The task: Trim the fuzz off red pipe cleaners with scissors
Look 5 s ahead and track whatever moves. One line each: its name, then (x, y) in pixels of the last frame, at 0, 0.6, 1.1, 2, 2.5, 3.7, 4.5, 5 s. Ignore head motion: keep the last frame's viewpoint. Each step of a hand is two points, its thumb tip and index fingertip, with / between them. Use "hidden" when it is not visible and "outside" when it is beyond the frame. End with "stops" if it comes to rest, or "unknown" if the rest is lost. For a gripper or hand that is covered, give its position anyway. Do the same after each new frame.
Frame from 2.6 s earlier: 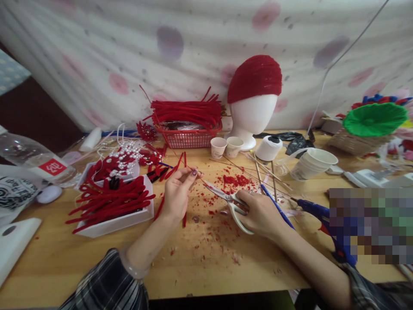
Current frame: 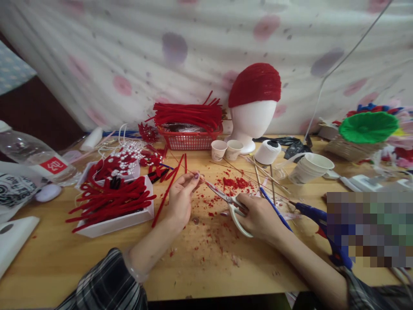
white-handled scissors: (230, 201) (230, 201) (235, 194) (230, 200) stops

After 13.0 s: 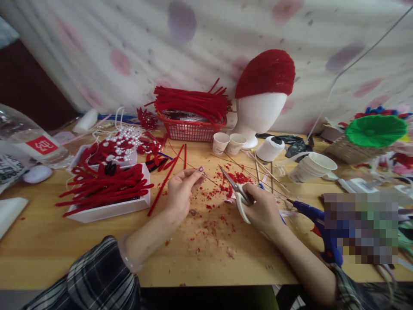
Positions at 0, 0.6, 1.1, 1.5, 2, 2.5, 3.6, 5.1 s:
white-handled scissors: (236, 189) (228, 194) (228, 195) (229, 195) (242, 184) (238, 180) (264, 177) (237, 185)
thin trimmed red pipe cleaner: (201, 171) (203, 171) (203, 173) (204, 173) (205, 173) (210, 178) (225, 210) (194, 166)
left hand: (203, 171)/(199, 172) (205, 170)/(200, 172) (206, 171)/(201, 173) (207, 171)/(202, 173) (206, 171)/(201, 172) (220, 182)/(213, 181) (231, 213)/(230, 215) (194, 163)/(191, 165)
right hand: (234, 198)/(245, 202) (228, 205)/(237, 203) (227, 206)/(238, 204) (226, 205)/(240, 205) (235, 193)/(247, 196) (228, 200)/(234, 193) (244, 188)/(246, 183) (234, 203)/(244, 197)

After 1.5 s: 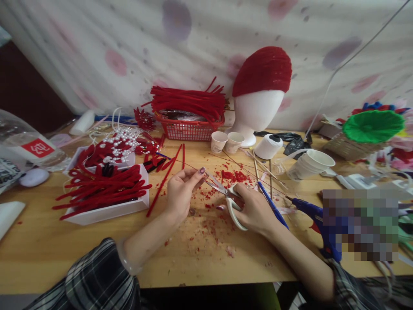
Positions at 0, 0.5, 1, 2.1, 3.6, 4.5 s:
white-handled scissors: (227, 194) (240, 182) (236, 178) (262, 176) (235, 184) (225, 192)
thin trimmed red pipe cleaner: (201, 172) (203, 173) (208, 178) (223, 209) (191, 166) (196, 173)
left hand: (204, 171)/(200, 173) (204, 171)/(199, 172) (218, 181)/(212, 180) (229, 212)/(229, 214) (191, 163)/(188, 165) (196, 171)/(193, 174)
right hand: (225, 204)/(238, 203) (233, 192)/(245, 195) (226, 199)/(232, 192) (243, 187)/(244, 182) (232, 202)/(242, 195) (228, 202)/(233, 197)

